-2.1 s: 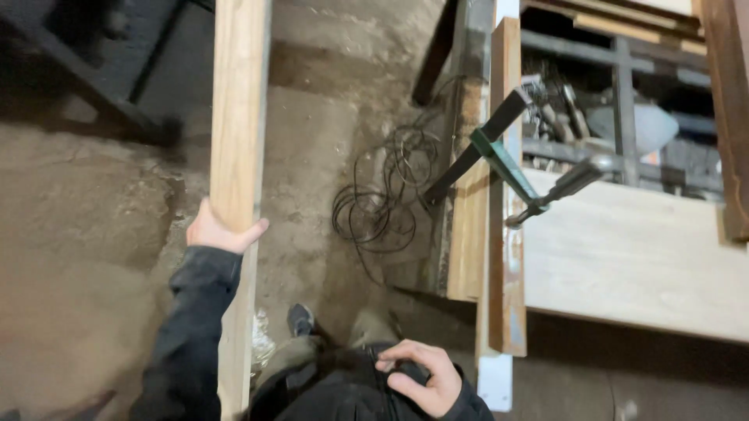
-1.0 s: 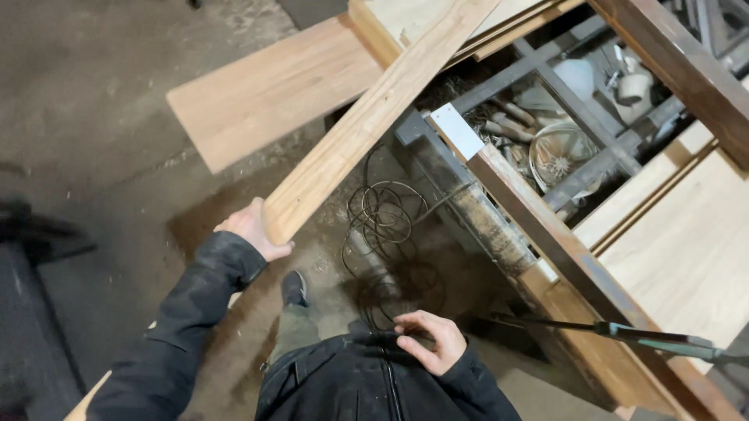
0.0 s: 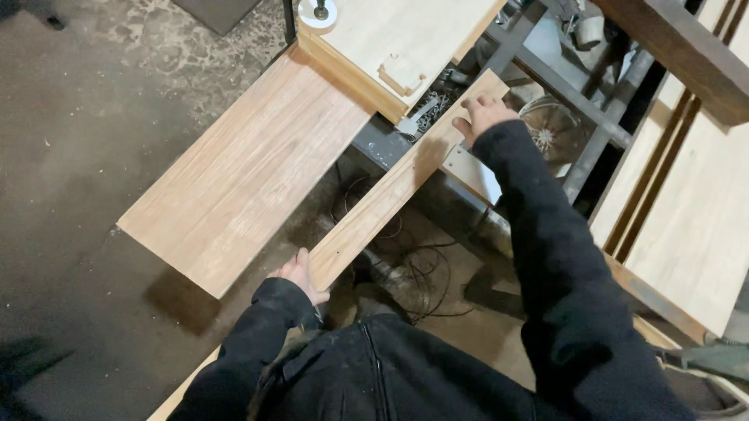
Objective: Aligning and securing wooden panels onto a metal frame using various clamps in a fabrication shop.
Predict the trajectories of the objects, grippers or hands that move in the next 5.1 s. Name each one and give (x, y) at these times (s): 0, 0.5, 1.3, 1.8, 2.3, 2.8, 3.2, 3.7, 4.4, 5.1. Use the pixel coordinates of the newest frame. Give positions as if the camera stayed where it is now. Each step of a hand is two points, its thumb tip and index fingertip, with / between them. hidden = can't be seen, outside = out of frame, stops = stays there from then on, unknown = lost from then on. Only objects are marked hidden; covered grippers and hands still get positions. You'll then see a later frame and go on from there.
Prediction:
long light wooden plank: (337, 251) (342, 251) (318, 291) (318, 284) (319, 305) (329, 296) (321, 305) (307, 315) (295, 316) (300, 332)
left hand: (324, 296)/(301, 253) (337, 283)/(307, 257) (277, 316)/(266, 337) (275, 330)/(268, 315) (267, 328)/(262, 325) (286, 322)/(282, 323) (272, 334)/(269, 330) (239, 342)/(241, 357) (254, 352)/(247, 355) (211, 377)/(202, 381)
right hand: (453, 125)/(465, 111) (430, 130)/(447, 110) (438, 133)/(433, 113) (440, 132)/(440, 113) (443, 133)/(446, 113) (454, 131)/(451, 109) (447, 135)/(463, 121) (449, 134)/(460, 123) (450, 127)/(456, 115) (454, 128)/(459, 119)

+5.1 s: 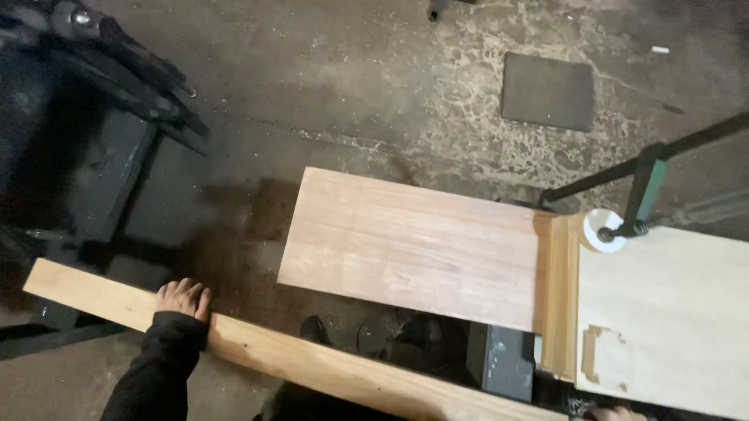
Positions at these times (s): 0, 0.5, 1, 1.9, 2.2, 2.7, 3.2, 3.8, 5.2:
long light wooden plank: (275, 353) (257, 360) (343, 381) (334, 328) (368, 331) hidden hidden hidden outside
short wooden plank piece with one dark face: hidden hidden hidden outside outside outside (485, 348) (438, 277) (468, 322)
left hand: (207, 292)/(202, 285) (206, 297)/(204, 288) (295, 309)/(288, 307) (295, 333)/(292, 327) (323, 342)/(323, 336) outside (480, 300)/(490, 296) (438, 248)/(432, 243) outside

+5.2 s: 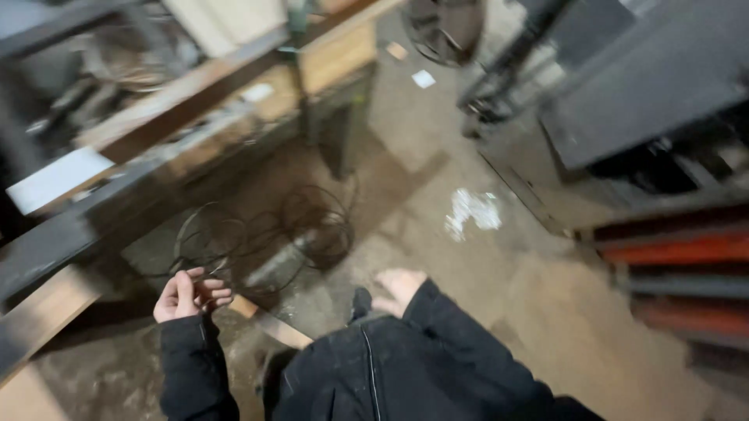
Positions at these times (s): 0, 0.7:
left hand: (179, 276)/(198, 273) (470, 146)/(467, 112)
right hand: (373, 309)/(376, 286) (519, 204)/(512, 211)

